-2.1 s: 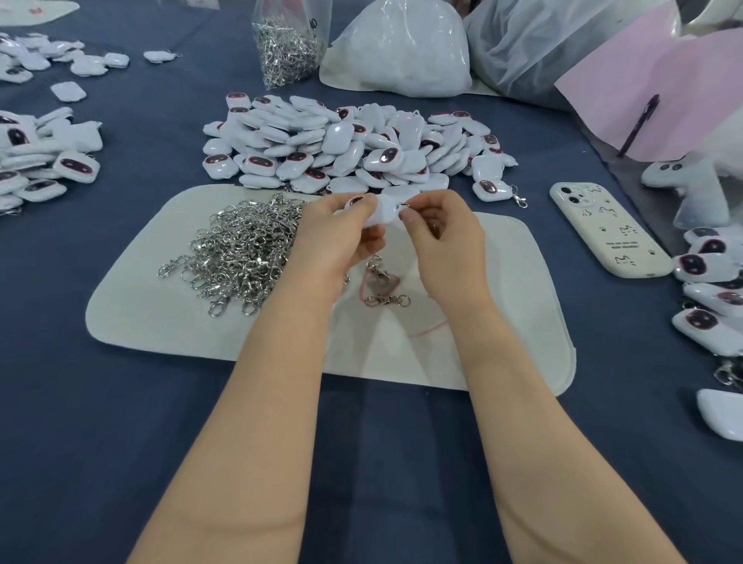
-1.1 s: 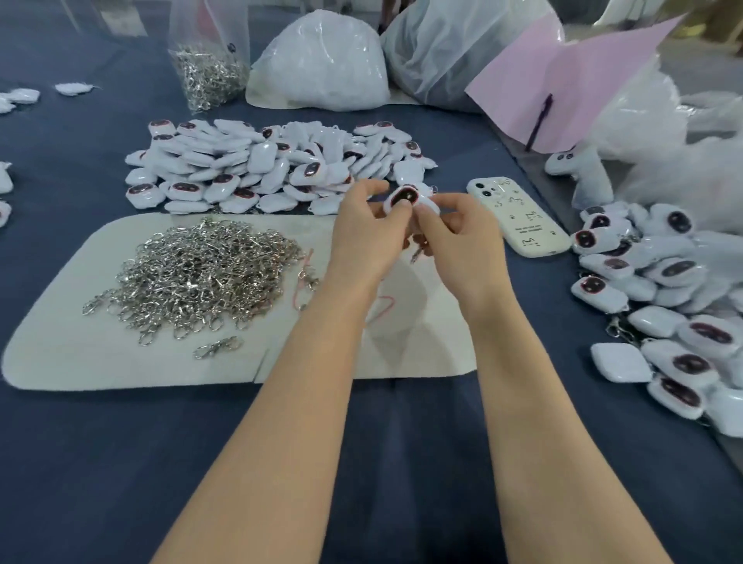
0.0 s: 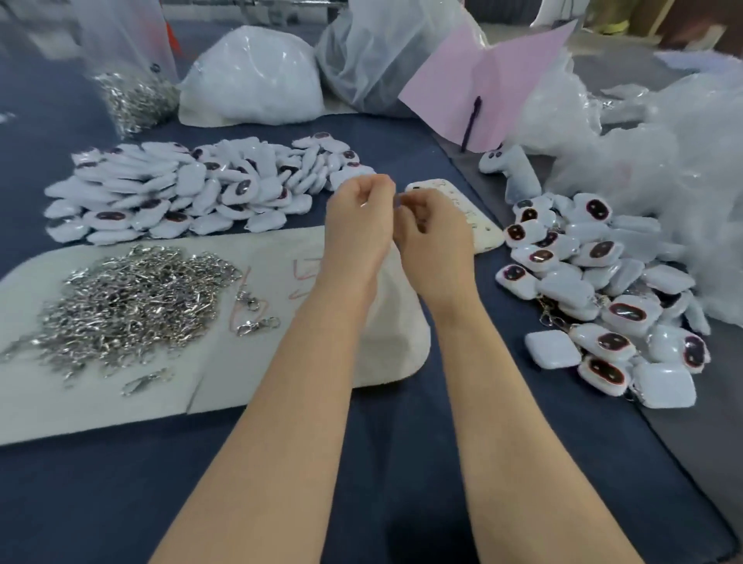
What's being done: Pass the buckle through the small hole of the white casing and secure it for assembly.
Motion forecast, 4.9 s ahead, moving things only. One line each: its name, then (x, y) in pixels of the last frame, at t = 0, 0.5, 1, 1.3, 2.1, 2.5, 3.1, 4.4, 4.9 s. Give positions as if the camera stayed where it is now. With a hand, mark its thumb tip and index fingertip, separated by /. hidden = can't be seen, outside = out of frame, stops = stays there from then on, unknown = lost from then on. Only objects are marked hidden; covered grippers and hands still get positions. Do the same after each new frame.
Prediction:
white casing with dark red window: hidden hidden (251, 219) (190, 240) (235, 248) stops
silver metal buckle: (247, 301) (247, 301) (247, 301) (247, 301) (265, 244) (261, 251) (246, 246) (254, 254) (252, 251)
left hand: (387, 185)/(398, 185) (173, 211)/(174, 205) (237, 200)/(255, 207) (193, 236)/(206, 237) (264, 240)/(265, 233) (255, 236)/(262, 243) (243, 236)/(250, 241) (250, 240)/(254, 241) (244, 237)/(248, 240)
right hand: (405, 208)/(395, 195) (244, 203)/(244, 165) (238, 222)/(236, 199) (236, 273)/(238, 257) (274, 224)/(272, 227) (265, 228)/(264, 231) (260, 246)/(256, 241) (265, 244)/(264, 241) (271, 239)/(259, 231)

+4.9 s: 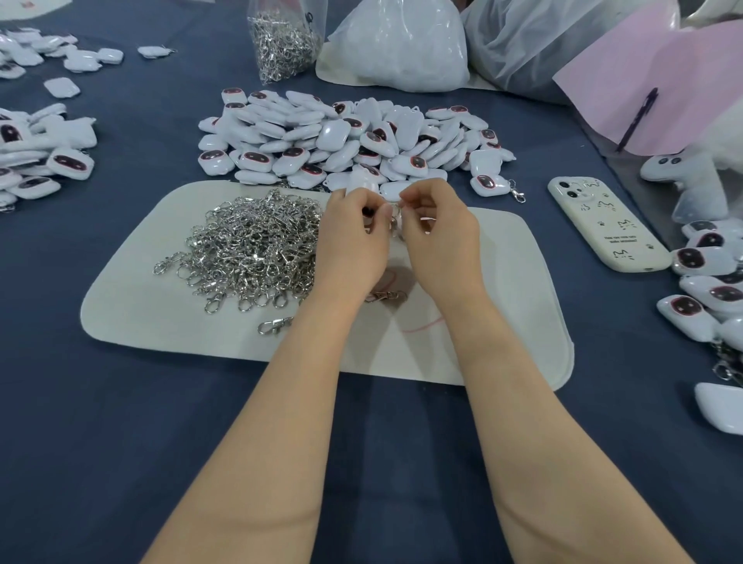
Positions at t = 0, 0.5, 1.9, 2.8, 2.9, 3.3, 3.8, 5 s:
white casing with dark red window: (369, 213) (371, 215) (373, 213) (376, 214) (373, 214) (374, 213) (372, 217) (386, 223)
silver metal buckle: (396, 217) (397, 212) (394, 215) (401, 213) (398, 212) (397, 212) (396, 212) (412, 221)
left hand: (384, 201)/(385, 206) (390, 207)/(391, 209) (385, 206)/(386, 208) (389, 204)/(392, 207) (386, 204)/(389, 208) (385, 204)/(390, 208) (386, 206)/(391, 211) (394, 222)/(396, 209)
right hand: (410, 208)/(401, 198) (405, 211)/(405, 202) (401, 218)/(398, 211) (405, 206)/(410, 203) (403, 209)/(408, 203) (402, 210)/(404, 203) (405, 221)/(401, 213) (422, 217)/(417, 211)

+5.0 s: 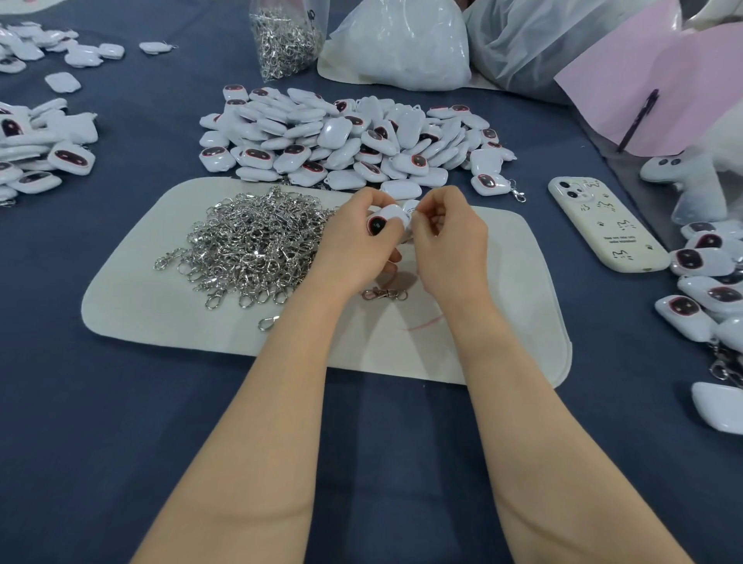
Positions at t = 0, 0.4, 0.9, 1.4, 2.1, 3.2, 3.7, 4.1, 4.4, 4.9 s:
white casing with dark red window: (387, 221) (383, 221) (386, 219) (375, 199) (387, 206) (374, 202) (391, 215) (377, 198) (407, 191) (703, 284)
silver metal buckle: (413, 219) (407, 221) (411, 208) (405, 230) (416, 202) (404, 205) (410, 208) (408, 218) (413, 242) hidden
left hand: (395, 220)/(397, 207) (391, 219)/(393, 209) (391, 205)/(398, 207) (390, 198)/(393, 179) (381, 201)/(385, 207) (375, 190)/(376, 188) (385, 205)/(391, 212) (379, 186)/(380, 176) (409, 182)/(407, 167) (715, 276)/(691, 263)
right hand: (423, 215)/(418, 209) (419, 220)/(409, 216) (414, 198)/(412, 191) (413, 218)/(402, 222) (413, 191)/(408, 180) (405, 209)/(396, 196) (416, 194)/(409, 196) (416, 206)/(405, 205) (427, 195)/(420, 193) outside

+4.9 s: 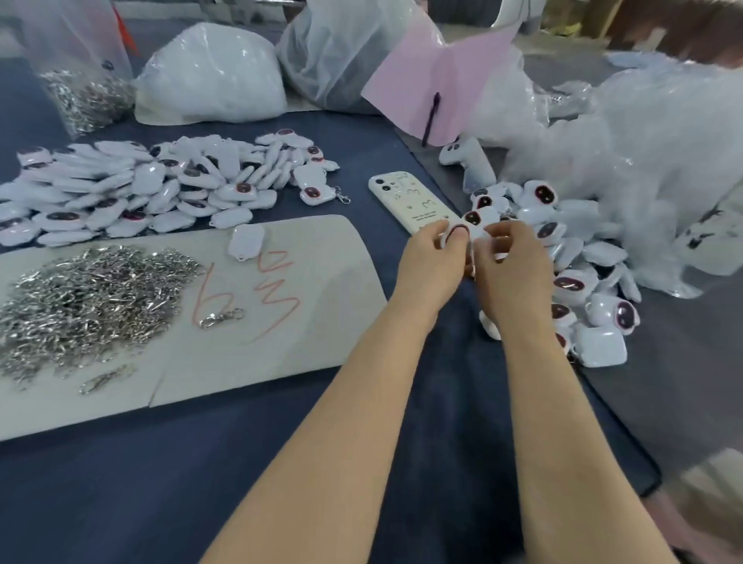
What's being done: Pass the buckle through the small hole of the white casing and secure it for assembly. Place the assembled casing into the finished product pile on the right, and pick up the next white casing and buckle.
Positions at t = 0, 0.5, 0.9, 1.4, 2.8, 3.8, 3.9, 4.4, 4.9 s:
white casing with dark red window: (246, 241) (246, 241) (243, 240) (239, 238) (199, 252) (205, 249) (195, 248) (200, 249) (201, 250)
silver metal buckle: (221, 316) (221, 316) (221, 316) (221, 316) (225, 234) (214, 244) (209, 246) (214, 249) (216, 251)
left hand: (461, 229)/(454, 223) (478, 227)/(491, 230) (230, 192)/(235, 191) (148, 232)/(147, 221) (221, 244)/(226, 245) (200, 237)/(206, 240) (194, 234)/(202, 240) (205, 238)/(212, 238) (206, 235)/(213, 240)
right hand: (484, 233)/(486, 224) (510, 235)/(503, 220) (260, 231)/(260, 219) (247, 221)/(237, 230) (235, 231)/(231, 219) (222, 245)/(221, 238) (221, 248)/(219, 243) (225, 243)/(219, 241) (223, 241)/(221, 238)

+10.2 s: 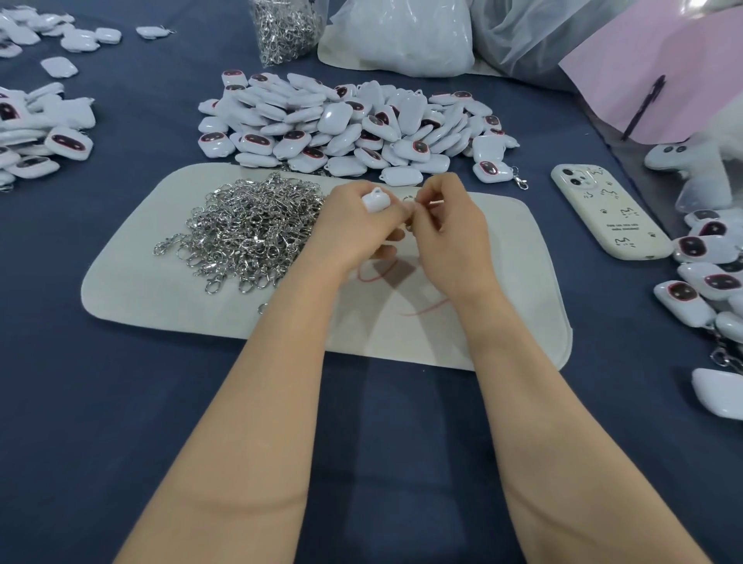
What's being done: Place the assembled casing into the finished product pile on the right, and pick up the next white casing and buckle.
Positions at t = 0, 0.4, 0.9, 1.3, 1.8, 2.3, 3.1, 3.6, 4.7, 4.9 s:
left hand: (410, 204)/(400, 199) (409, 209)/(393, 203) (400, 206)/(402, 203) (392, 205)/(399, 194) (389, 203)/(398, 191) (393, 214)/(406, 203) (396, 209)/(399, 210) (389, 202)/(390, 210) (393, 204)/(401, 203) (387, 201)/(397, 172)
right hand: (418, 206)/(419, 204) (428, 204)/(428, 201) (424, 206)/(424, 204) (414, 211)/(414, 208) (410, 215)/(412, 211) (416, 215)/(414, 210) (410, 210)/(414, 208) (404, 213)/(406, 207) (410, 204)/(414, 201) (418, 204)/(420, 203)

